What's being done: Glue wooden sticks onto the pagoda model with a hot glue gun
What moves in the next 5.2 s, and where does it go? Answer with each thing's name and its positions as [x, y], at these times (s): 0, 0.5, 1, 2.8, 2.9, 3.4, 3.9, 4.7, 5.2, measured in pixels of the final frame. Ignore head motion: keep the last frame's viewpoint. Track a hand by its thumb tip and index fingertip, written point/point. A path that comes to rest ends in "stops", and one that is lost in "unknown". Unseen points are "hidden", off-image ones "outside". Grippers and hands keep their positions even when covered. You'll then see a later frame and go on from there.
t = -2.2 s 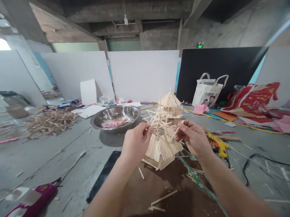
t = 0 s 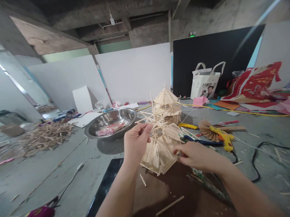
yellow hot glue gun: [225, 138] [225, 138] [225, 138] [222, 120] [222, 113] [217, 108] [214, 117] [206, 122] [194, 129]
short wooden stick: [188, 168] [190, 180] [184, 137] [147, 122] [152, 122] [157, 124] [176, 136] [177, 140] [169, 140]
left hand: [151, 125]/[153, 128] [149, 130]/[150, 131] [176, 151]/[178, 152] [146, 130]/[144, 146] [151, 132]/[149, 147] [156, 135]/[153, 145] [170, 145]/[166, 154] [171, 143]/[170, 148] [167, 137]/[166, 139]
right hand: [180, 158]/[174, 158] [184, 164]/[183, 169] [184, 133]/[179, 138] [216, 126]/[226, 121] [215, 120]/[229, 115] [215, 114]/[214, 113] [200, 128]/[203, 124] [188, 133]/[191, 128] [181, 141]/[182, 136]

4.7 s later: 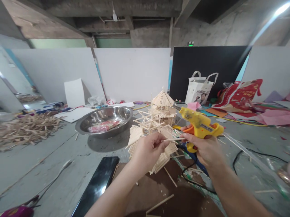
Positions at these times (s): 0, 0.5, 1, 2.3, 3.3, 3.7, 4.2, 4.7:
yellow hot glue gun: [200, 124] [190, 130] [209, 127] [205, 129] stops
short wooden stick: [173, 140] [166, 138] [160, 129] [164, 129] stops
left hand: [168, 142]/[166, 147] [165, 136]/[163, 138] [161, 134]/[162, 136] [160, 133]/[161, 136] [159, 133]/[163, 138] [159, 134]/[163, 139] [160, 133]/[164, 141] [159, 132]/[162, 141]
right hand: [184, 134]/[187, 129] [177, 140]/[178, 136] [198, 134]/[195, 133] [200, 134]/[198, 138] [200, 134]/[198, 139] [200, 135]/[198, 139] [199, 134]/[198, 139] [198, 135]/[199, 141]

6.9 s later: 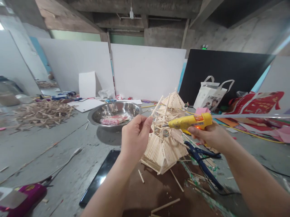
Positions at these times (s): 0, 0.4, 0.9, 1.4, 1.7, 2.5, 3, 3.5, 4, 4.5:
yellow hot glue gun: [192, 122] [191, 122] [208, 136] [214, 142] [216, 142] [226, 143] stops
short wooden stick: [156, 107] [157, 108] [159, 107] [154, 107] [158, 111] [158, 116] [155, 118] [159, 121] stops
left hand: [151, 119]/[151, 128] [153, 119]/[151, 129] [154, 119]/[152, 128] [149, 118]/[149, 127] [152, 121]/[151, 128] [153, 123]/[151, 131] [147, 122]/[140, 132] [151, 123]/[143, 132] [153, 123]/[148, 134] [153, 123]/[149, 133]

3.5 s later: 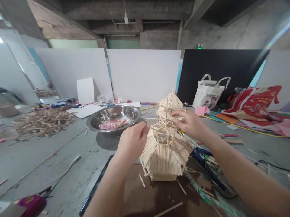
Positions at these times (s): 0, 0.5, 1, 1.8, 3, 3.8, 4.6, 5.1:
left hand: [148, 126]/[141, 137] [150, 127]/[145, 138] stops
right hand: [175, 119]/[171, 117] [169, 122]/[167, 119] [168, 122]/[167, 119] [166, 122]/[166, 120] [166, 122]/[166, 120] [166, 122]/[167, 120] [166, 122]/[166, 120] [171, 121]/[170, 114]

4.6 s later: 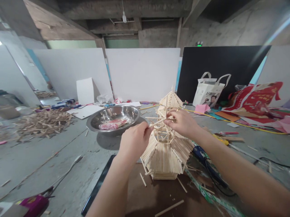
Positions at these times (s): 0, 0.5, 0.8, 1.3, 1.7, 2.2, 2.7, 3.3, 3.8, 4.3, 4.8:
yellow hot glue gun: [222, 141] [222, 141] [222, 141] [219, 140] [224, 134] [227, 121] [182, 130] [179, 130] [180, 131] stops
right hand: [165, 121]/[166, 119] [171, 120]/[170, 113] [208, 128]/[206, 126] [218, 142]/[222, 147] [223, 136]/[224, 141] [215, 134]/[212, 131] [180, 143]/[178, 140] [178, 142]/[181, 146] stops

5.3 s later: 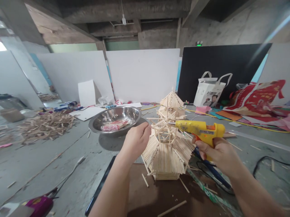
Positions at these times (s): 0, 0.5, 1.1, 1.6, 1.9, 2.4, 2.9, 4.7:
yellow hot glue gun: [202, 130] [213, 128] [195, 129] [193, 128] [193, 128] [195, 128] [194, 128] [239, 116]
short wooden stick: [158, 124] [159, 123] [158, 123] [158, 123] [158, 123] [158, 124] [158, 124] [164, 124]
left hand: [149, 127]/[148, 137] [149, 127]/[147, 137] [149, 127]/[147, 137] [149, 127]/[147, 137] [149, 127]/[147, 137] [149, 127]/[147, 137] [149, 127]/[147, 137] [121, 160]/[131, 178]
right hand: [195, 142]/[199, 152] [206, 138]/[203, 144] [191, 138]/[190, 144] [189, 137]/[193, 148] [189, 137]/[192, 146] [190, 136]/[190, 143] [189, 137]/[187, 138] [228, 121]/[225, 122]

